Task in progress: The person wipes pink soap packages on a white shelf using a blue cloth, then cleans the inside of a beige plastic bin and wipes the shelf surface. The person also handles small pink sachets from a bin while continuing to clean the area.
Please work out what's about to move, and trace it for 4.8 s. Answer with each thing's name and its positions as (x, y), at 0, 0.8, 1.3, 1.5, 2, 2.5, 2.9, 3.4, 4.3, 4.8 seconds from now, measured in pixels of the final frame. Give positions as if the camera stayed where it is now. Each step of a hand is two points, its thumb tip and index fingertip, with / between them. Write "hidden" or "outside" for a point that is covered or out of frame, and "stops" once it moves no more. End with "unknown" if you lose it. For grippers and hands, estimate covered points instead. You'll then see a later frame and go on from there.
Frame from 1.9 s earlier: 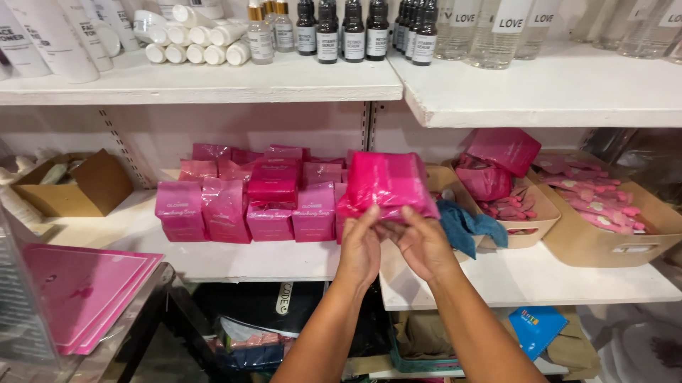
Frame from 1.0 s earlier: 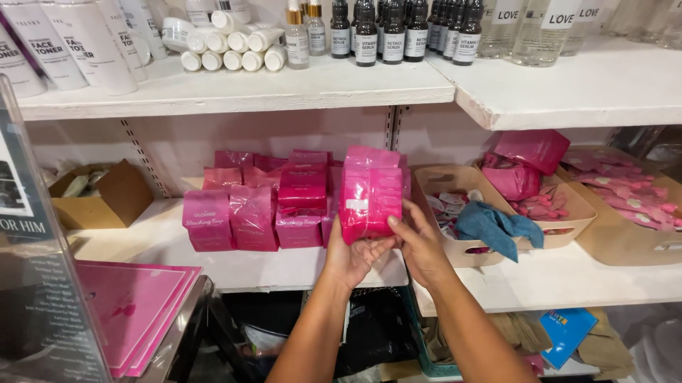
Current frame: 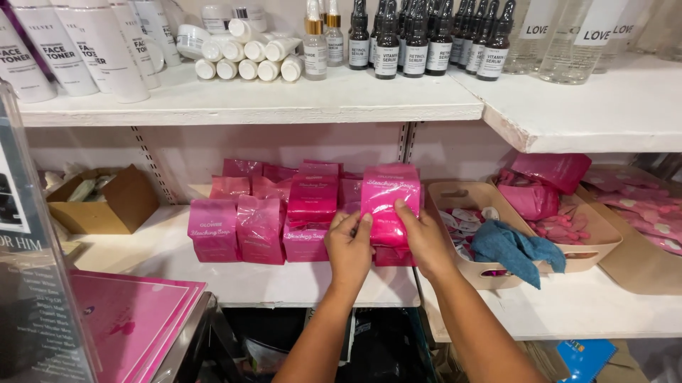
pink soap package: (390, 203) (364, 193) (366, 193) (363, 190) (342, 198) (334, 198) (334, 199) (324, 197) stops
pink soap package: (313, 196) (317, 189) (318, 192) (315, 188) (293, 195) (284, 199) (284, 201) (275, 196) stops
left hand: (369, 215)/(370, 212) (342, 199)/(316, 178) (343, 214)/(324, 184) (337, 207)/(319, 182) (318, 215)/(299, 189) (330, 214)/(321, 194) (330, 214)/(319, 196) (348, 230)/(337, 203) (545, 247)/(527, 200) (561, 235)/(540, 184)
right hand: (400, 202)/(390, 202) (365, 212)/(382, 177) (360, 218)/(374, 182) (360, 214)/(374, 178) (338, 223)/(349, 185) (334, 228)/(342, 189) (333, 231)/(345, 190) (357, 252)/(365, 206) (546, 245)/(572, 208) (552, 235)/(565, 196)

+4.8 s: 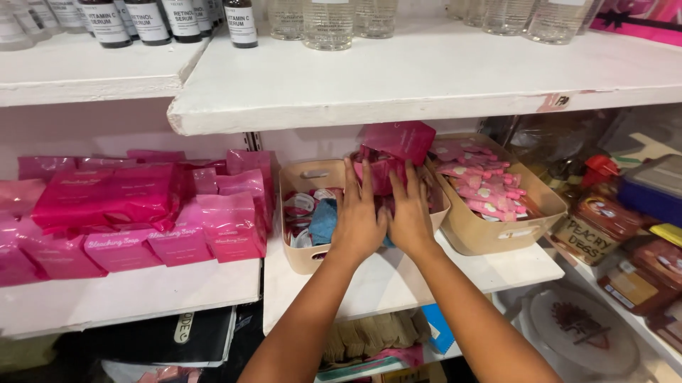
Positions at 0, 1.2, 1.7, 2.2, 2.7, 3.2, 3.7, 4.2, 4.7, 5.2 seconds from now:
pink soap package: (384, 176) (387, 171) (399, 169) (360, 164) (253, 179) (248, 194) (263, 211) (269, 224) (251, 239) (278, 237)
blue cloth: (325, 221) (325, 221) (325, 221) (325, 221) (330, 218) (277, 201) (270, 215) (304, 231) (243, 237) (304, 213)
left hand: (384, 208)/(360, 160) (388, 208)/(376, 184) (384, 202)/(361, 176) (370, 189)/(331, 158) (254, 203)/(238, 190) (209, 204)/(223, 191) (246, 222)/(245, 196) (239, 229)/(238, 206) (254, 241)/(247, 213) (271, 246)/(260, 210)
right hand: (387, 208)/(394, 169) (388, 188)/(382, 177) (425, 157)/(429, 156) (392, 151)/(393, 145) (313, 222)/(327, 179) (282, 195)/(299, 170) (252, 200)/(270, 166) (298, 186)/(305, 154) (224, 244)/(231, 201) (291, 187)/(317, 148)

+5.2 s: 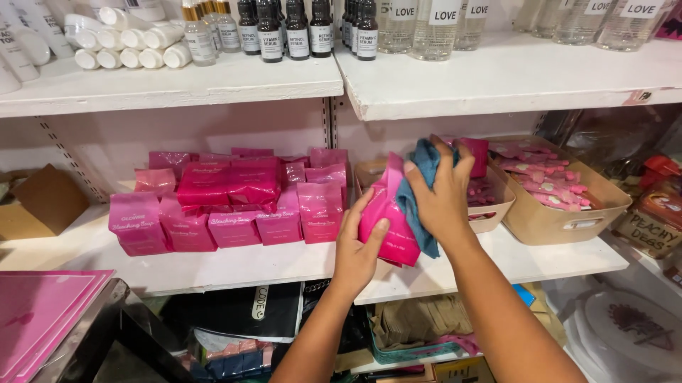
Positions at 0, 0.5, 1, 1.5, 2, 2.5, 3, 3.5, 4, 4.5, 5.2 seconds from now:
pink soap package: (389, 215) (394, 221) (367, 182) (402, 198) (394, 205) (395, 222) (382, 199) (393, 215) (392, 204) (366, 189) (375, 200)
blue cloth: (422, 191) (418, 181) (412, 214) (429, 237) (459, 188) (416, 184) (452, 202) (443, 203) (453, 192) (409, 232) (439, 210)
left hand: (386, 221)/(373, 192) (388, 226)/(374, 193) (376, 201)/(331, 172) (374, 204)/(329, 179) (377, 207)/(375, 197) (406, 234)/(386, 187) (353, 205)/(368, 200) (362, 213)/(377, 208) (356, 202)/(370, 196) (343, 199)/(343, 184) (371, 205)/(365, 189)
right hand: (406, 171)/(431, 137) (408, 179)/(409, 162) (429, 195)/(414, 187) (436, 196)/(407, 186) (425, 191)/(446, 172) (401, 204)/(405, 159) (446, 195)/(458, 177) (425, 193)/(434, 166) (458, 176)/(467, 168) (391, 222)/(406, 196) (423, 197)/(437, 187)

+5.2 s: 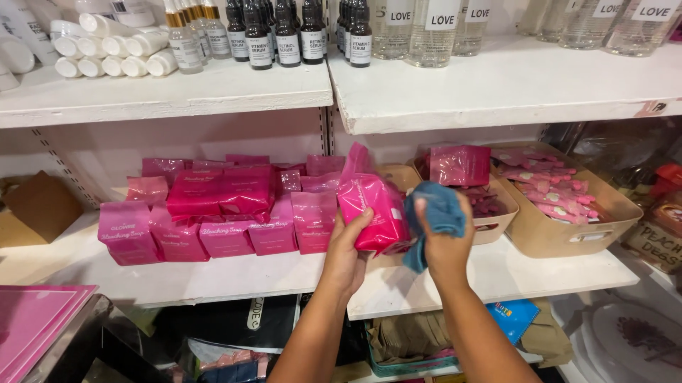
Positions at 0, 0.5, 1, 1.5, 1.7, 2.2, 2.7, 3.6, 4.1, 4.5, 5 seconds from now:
pink soap package: (371, 205) (374, 209) (389, 221) (360, 190) (363, 202) (378, 197) (358, 202) (331, 194) (306, 195) (298, 176) (294, 178)
blue cloth: (435, 217) (404, 222) (443, 183) (371, 242) (419, 220) (403, 233) (415, 217) stops
left hand: (366, 211)/(361, 194) (383, 241)/(370, 193) (395, 252)/(376, 202) (344, 198)/(377, 204) (337, 195)/(366, 189) (351, 194)/(378, 189) (327, 200)/(352, 190) (326, 233)/(307, 190) (300, 229)/(283, 192) (290, 201)/(274, 170) (286, 196)/(281, 175)
right hand: (419, 203)/(433, 193) (390, 218)/(393, 191) (445, 175)/(455, 152) (362, 259)/(360, 221) (403, 231)/(418, 202) (393, 248)/(395, 220) (411, 223)/(423, 176) (340, 228)/(353, 206) (309, 227)/(319, 207) (300, 201)/(314, 185) (305, 209)/(323, 188)

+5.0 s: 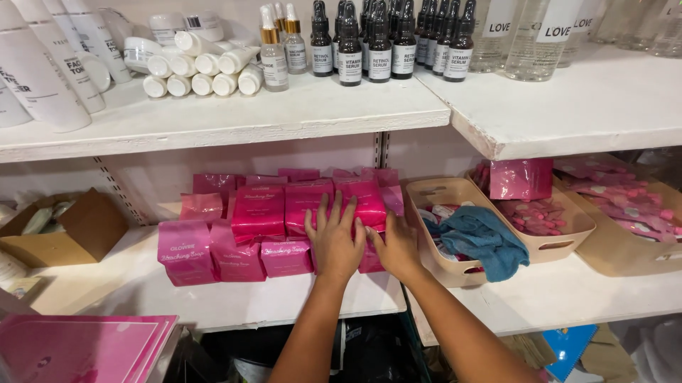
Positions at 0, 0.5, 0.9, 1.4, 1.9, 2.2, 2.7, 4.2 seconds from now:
pink soap package: (308, 204) (308, 204) (308, 204) (308, 204) (305, 211) (302, 215) (292, 213) (288, 204)
pink soap package: (259, 212) (259, 212) (259, 212) (259, 212) (259, 212) (248, 221) (236, 218) (236, 203)
pink soap package: (361, 200) (362, 203) (363, 207) (364, 209) (363, 209) (350, 215) (341, 211) (337, 207)
left hand: (359, 221)/(352, 198) (358, 226)/(350, 200) (360, 230)/(351, 204) (361, 232)/(351, 206) (348, 232)/(335, 204) (312, 226)/(281, 205) (291, 223)/(255, 205) (314, 221)/(285, 201)
right hand: (369, 231)/(387, 208) (370, 232)/(391, 213) (370, 236)/(391, 219) (370, 238)/(391, 218) (365, 237)/(382, 215) (354, 239)/(378, 210) (342, 238)/(362, 214) (351, 246)/(364, 203)

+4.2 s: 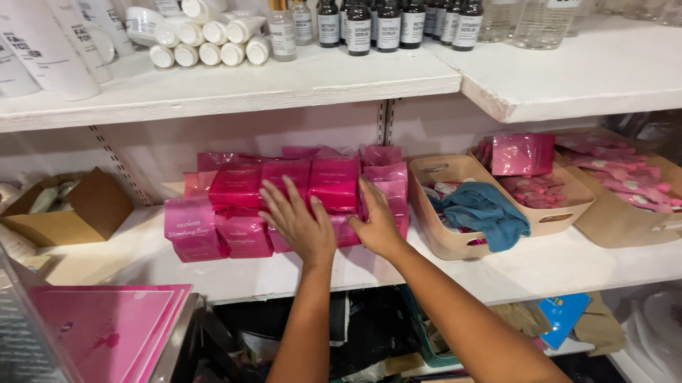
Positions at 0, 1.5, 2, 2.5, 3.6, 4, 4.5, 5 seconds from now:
pink soap package: (522, 154) (522, 154) (522, 154) (527, 145) (559, 140) (493, 156) (443, 179) (426, 187)
blue cloth: (485, 213) (485, 213) (485, 213) (485, 213) (485, 213) (485, 213) (473, 209) (488, 191)
left hand: (312, 194)/(283, 174) (537, 183)/(513, 156) (526, 183)/(503, 162) (531, 187)/(503, 159) (575, 164)/(506, 132) (510, 175)/(469, 151) (439, 186)/(417, 173) (430, 190)/(421, 186)
right hand: (349, 219)/(361, 177) (530, 184)/(541, 145) (525, 193)/(518, 154) (522, 162)/(528, 132) (578, 135)/(586, 137) (538, 146)/(532, 148) (458, 208)/(465, 176) (497, 190)/(489, 166)

